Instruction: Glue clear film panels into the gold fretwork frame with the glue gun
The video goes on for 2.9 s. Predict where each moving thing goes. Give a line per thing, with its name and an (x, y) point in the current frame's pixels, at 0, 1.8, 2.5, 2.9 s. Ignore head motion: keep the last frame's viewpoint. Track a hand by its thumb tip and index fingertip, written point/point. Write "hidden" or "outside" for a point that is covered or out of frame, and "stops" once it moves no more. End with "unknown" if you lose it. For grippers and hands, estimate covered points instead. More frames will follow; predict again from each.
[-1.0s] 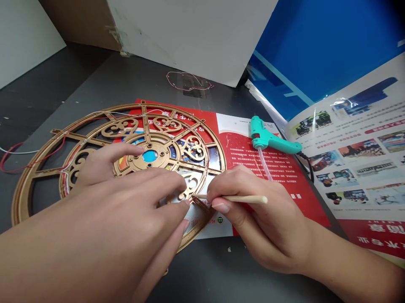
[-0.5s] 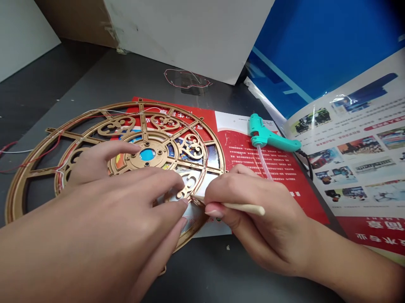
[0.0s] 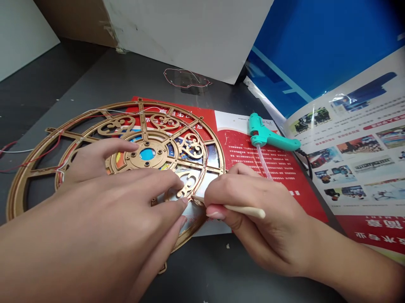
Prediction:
thin wooden stick: (230, 207) (230, 193) (231, 193) (258, 170)
right hand: (215, 207)/(209, 223) (198, 198)/(211, 214) (208, 205)/(211, 213) (231, 168)/(244, 191)

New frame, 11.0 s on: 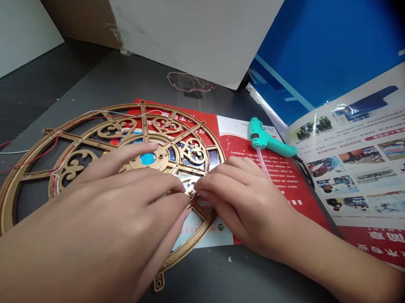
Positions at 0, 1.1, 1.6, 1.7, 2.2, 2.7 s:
left hand: (178, 219)/(185, 203) (183, 223)/(178, 213) (181, 218)/(180, 210) (181, 218)/(178, 208) (165, 237)/(169, 225) (178, 223)/(178, 214)
right hand: (208, 183)/(201, 203) (207, 186)/(193, 203) (206, 186)/(193, 201) (205, 187)/(192, 199) (205, 187)/(196, 205) (205, 184)/(189, 204)

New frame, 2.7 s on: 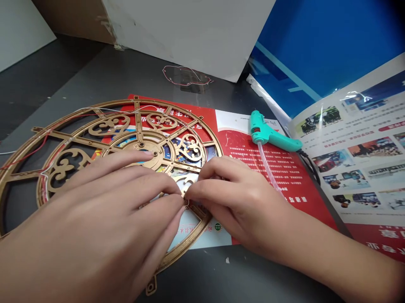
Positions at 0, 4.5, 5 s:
left hand: (174, 223)/(174, 214) (177, 201)/(181, 213) unknown
right hand: (200, 182)/(185, 203) (202, 179)/(192, 209) (200, 183)/(184, 207)

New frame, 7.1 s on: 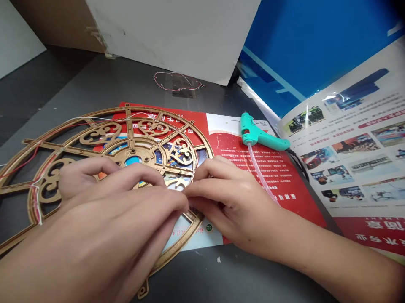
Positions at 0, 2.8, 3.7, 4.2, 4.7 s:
right hand: (188, 187)/(180, 210) (201, 180)/(174, 189) (188, 190)/(177, 200) (184, 189)/(183, 208) (182, 188)/(183, 210)

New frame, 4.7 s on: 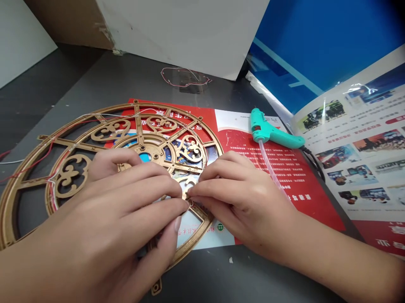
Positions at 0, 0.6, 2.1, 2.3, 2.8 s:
left hand: (170, 211)/(183, 217) (173, 228)/(188, 220) (171, 215)/(186, 211) (170, 216)/(186, 212) (173, 211)/(191, 214)
right hand: (192, 185)/(192, 207) (194, 184)/(185, 203) (211, 183)/(199, 209) (210, 183)/(198, 209) (208, 187)/(201, 208)

